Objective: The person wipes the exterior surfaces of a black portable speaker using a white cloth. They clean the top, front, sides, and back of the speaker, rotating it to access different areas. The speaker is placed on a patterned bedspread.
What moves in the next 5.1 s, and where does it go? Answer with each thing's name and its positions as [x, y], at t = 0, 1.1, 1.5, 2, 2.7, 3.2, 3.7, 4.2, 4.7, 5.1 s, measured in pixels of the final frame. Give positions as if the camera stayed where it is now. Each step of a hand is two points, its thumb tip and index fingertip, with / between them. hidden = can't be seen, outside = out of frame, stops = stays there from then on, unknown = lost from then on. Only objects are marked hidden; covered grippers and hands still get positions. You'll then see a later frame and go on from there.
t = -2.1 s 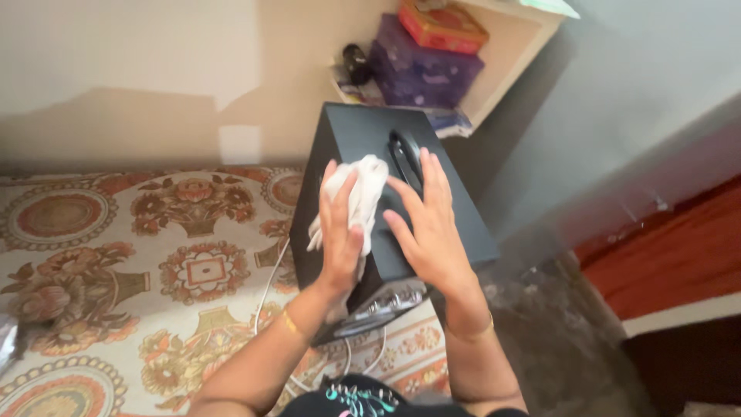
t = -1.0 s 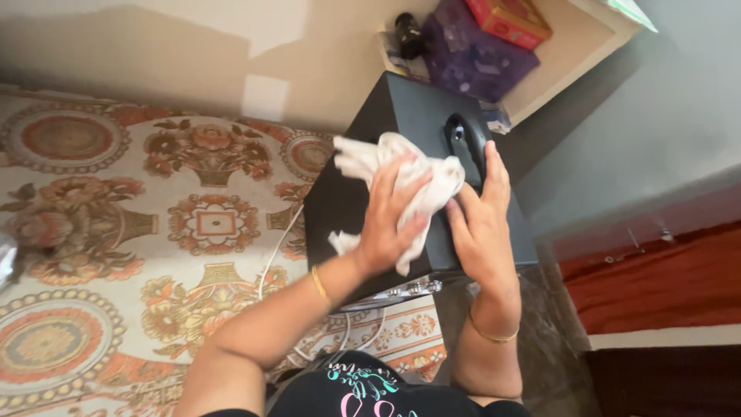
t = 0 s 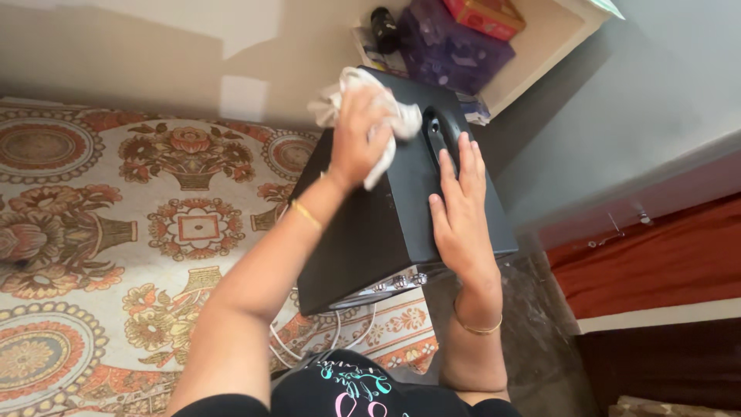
black portable speaker: [396, 195] [417, 222] [467, 272] [507, 360] [415, 338] [428, 350] [452, 351] [453, 353] [472, 365] [468, 365]
white cloth: [370, 116] [377, 98] [456, 174] [565, 332] outside [396, 248] [507, 312] [546, 357] [414, 231] [581, 349]
left hand: [390, 132]/[394, 118] [376, 81]/[378, 82] [458, 167]/[455, 163] [570, 338]/[568, 328] outside [437, 265]/[433, 237] [525, 327]/[541, 310] [556, 403]/[581, 381] [435, 243]/[437, 224] [581, 371]/[606, 357]
right hand: [435, 198]/[443, 151] [442, 221]/[474, 163] [513, 320]/[537, 263] [552, 399]/[550, 368] outside outside outside outside outside outside

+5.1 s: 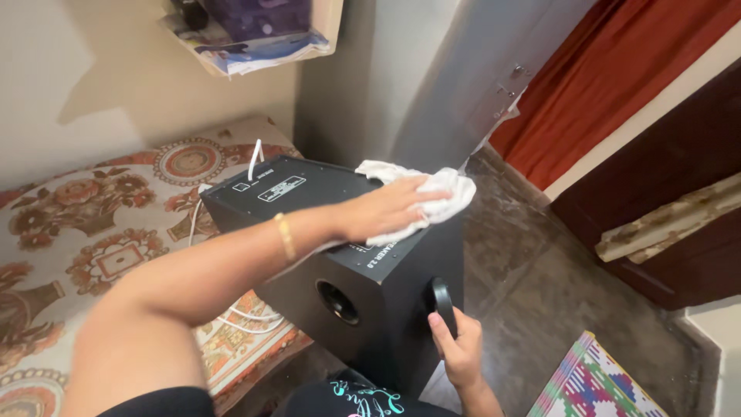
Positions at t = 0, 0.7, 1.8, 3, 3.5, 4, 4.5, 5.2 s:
white cloth: [419, 199] [385, 214] [341, 233] [278, 207] [294, 218] [281, 205] [324, 218] [317, 177]
left hand: [422, 217]/[446, 196] [366, 247]/[392, 223] [347, 262]/[342, 226] [272, 221]/[266, 201] [301, 231]/[289, 215] [269, 216]/[265, 207] [315, 227]/[313, 207] [346, 165]/[345, 153]
right hand: [434, 314]/[438, 336] [431, 310]/[436, 329] [444, 305]/[443, 325] [418, 313]/[420, 321] [416, 324]/[424, 335] [409, 322]/[417, 331] [409, 312]/[418, 322] [414, 314]/[424, 325]

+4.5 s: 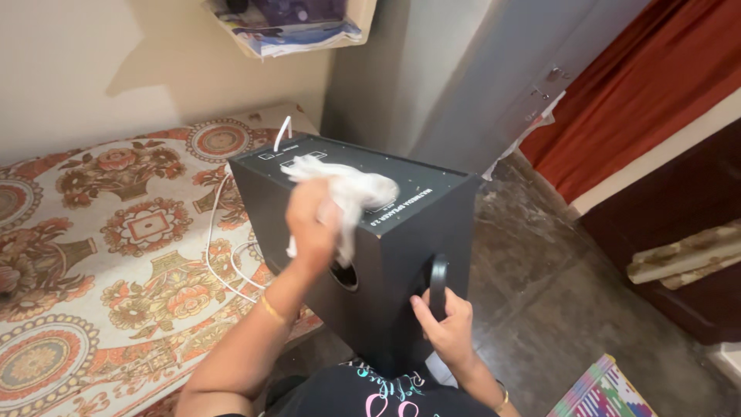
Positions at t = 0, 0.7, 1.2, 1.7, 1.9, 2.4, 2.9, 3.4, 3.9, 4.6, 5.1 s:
black portable speaker: [361, 243] [372, 247] [362, 238] [356, 243] [354, 243] [359, 247] [355, 233] [333, 208] [294, 175] [242, 126] [222, 122]
white cloth: [343, 197] [339, 162] [405, 164] [432, 183] [466, 198] [357, 156] [409, 164] [239, 148] [243, 231] [181, 112] [240, 206]
left hand: [333, 204]/[333, 185] [368, 153]/[368, 141] [416, 171]/[432, 158] [450, 176]/[440, 182] [475, 185]/[473, 191] [368, 151]/[358, 156] [405, 161]/[412, 169] [307, 180]/[293, 138] [246, 209]/[226, 205] [205, 120]/[181, 103] [276, 228]/[259, 201]
right hand: [415, 299]/[423, 309] [420, 302]/[429, 314] [415, 306]/[427, 316] [416, 322]/[426, 327] [413, 329]/[425, 334] [417, 333]/[430, 334] [421, 293]/[423, 301] [376, 209]/[382, 220] [332, 148]/[351, 145] [257, 107]/[255, 76] [218, 84]/[222, 53]

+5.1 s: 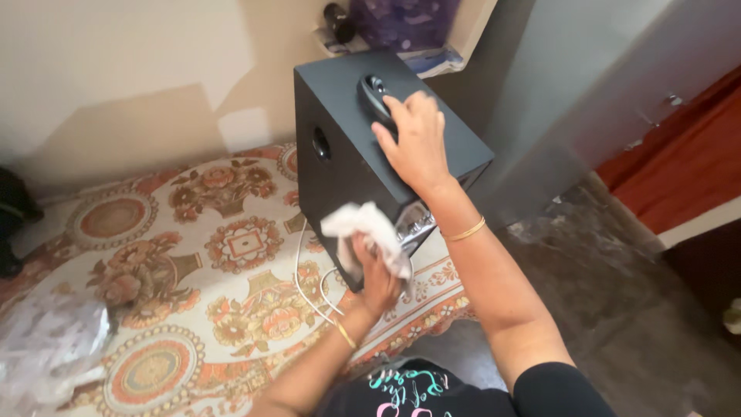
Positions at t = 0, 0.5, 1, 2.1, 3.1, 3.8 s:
black portable speaker: [373, 162] [425, 176] [448, 161] [430, 142] [413, 152] [419, 139]
white cloth: [366, 237] [466, 160] [510, 177] [447, 174] [391, 194] [390, 123]
left hand: [400, 260]/[386, 233] [502, 132]/[500, 100] [460, 157]/[435, 140] [431, 170]/[416, 147] [468, 180]/[442, 159] [473, 187]/[449, 161]
right hand: [376, 126]/[385, 97] [532, 311]/[517, 296] [496, 122]/[488, 92] [462, 161]/[461, 154] [389, 185]/[372, 187] [393, 113]/[383, 102]

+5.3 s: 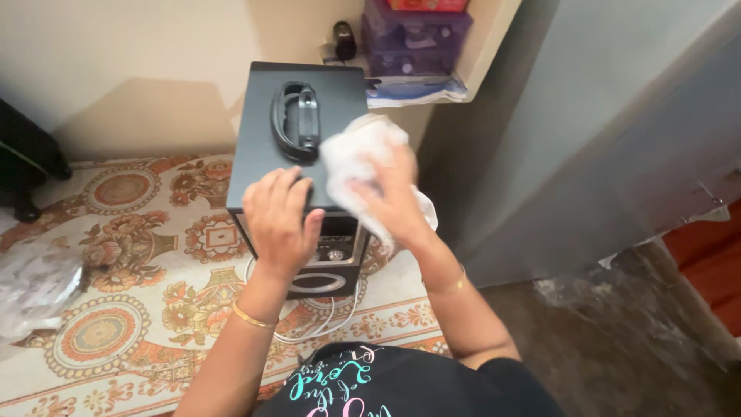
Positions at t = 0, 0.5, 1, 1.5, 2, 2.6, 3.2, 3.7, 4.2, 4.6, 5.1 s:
white cloth: [370, 174] [345, 95] [363, 211] [346, 99] [363, 181] [358, 201] [370, 205] [328, 202] [349, 203] [414, 176] [339, 108]
left hand: [324, 207]/[307, 178] [331, 207]/[309, 176] [332, 206]/[308, 176] [341, 207]/[312, 176] [261, 214]/[192, 175] [243, 214]/[240, 175] [198, 229]/[235, 178] [202, 220]/[247, 188] [181, 224]/[238, 181] [276, 157]/[257, 139] [315, 172]/[280, 109]
right hand: [369, 175]/[381, 137] [332, 80]/[341, 58] [354, 214]/[340, 182] [336, 78]/[341, 61] [364, 175]/[355, 156] [309, 221]/[285, 196] [344, 220]/[326, 197] [261, 232]/[237, 196] [312, 229]/[297, 189] [403, 148]/[412, 118] [332, 91]/[332, 60]

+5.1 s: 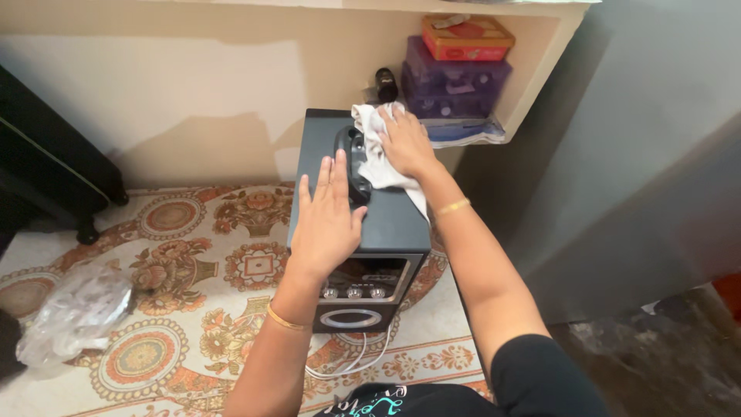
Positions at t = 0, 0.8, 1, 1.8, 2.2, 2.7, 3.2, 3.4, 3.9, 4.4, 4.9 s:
white cloth: [384, 151] [400, 207] [388, 146] [377, 126] [403, 216] [400, 168] [390, 135] [397, 174] [397, 219] [390, 135] [394, 231]
left hand: [365, 212]/[340, 153] [360, 209]/[363, 152] [376, 216]/[364, 155] [393, 216]/[349, 149] [400, 219]/[359, 152] [405, 230]/[364, 153] [400, 224]/[357, 152] [400, 223]/[359, 155] [388, 261]/[363, 237] [382, 269]/[363, 243] [380, 274]/[358, 241]
right hand: [380, 135]/[382, 107] [394, 189]/[394, 162] [382, 136]/[381, 116] [376, 122]/[373, 106] [408, 223]/[401, 192] [394, 153]/[392, 124] [389, 118]/[388, 99] [392, 174]/[386, 145] [392, 195]/[391, 165] [377, 111]/[392, 95] [393, 237]/[393, 200]

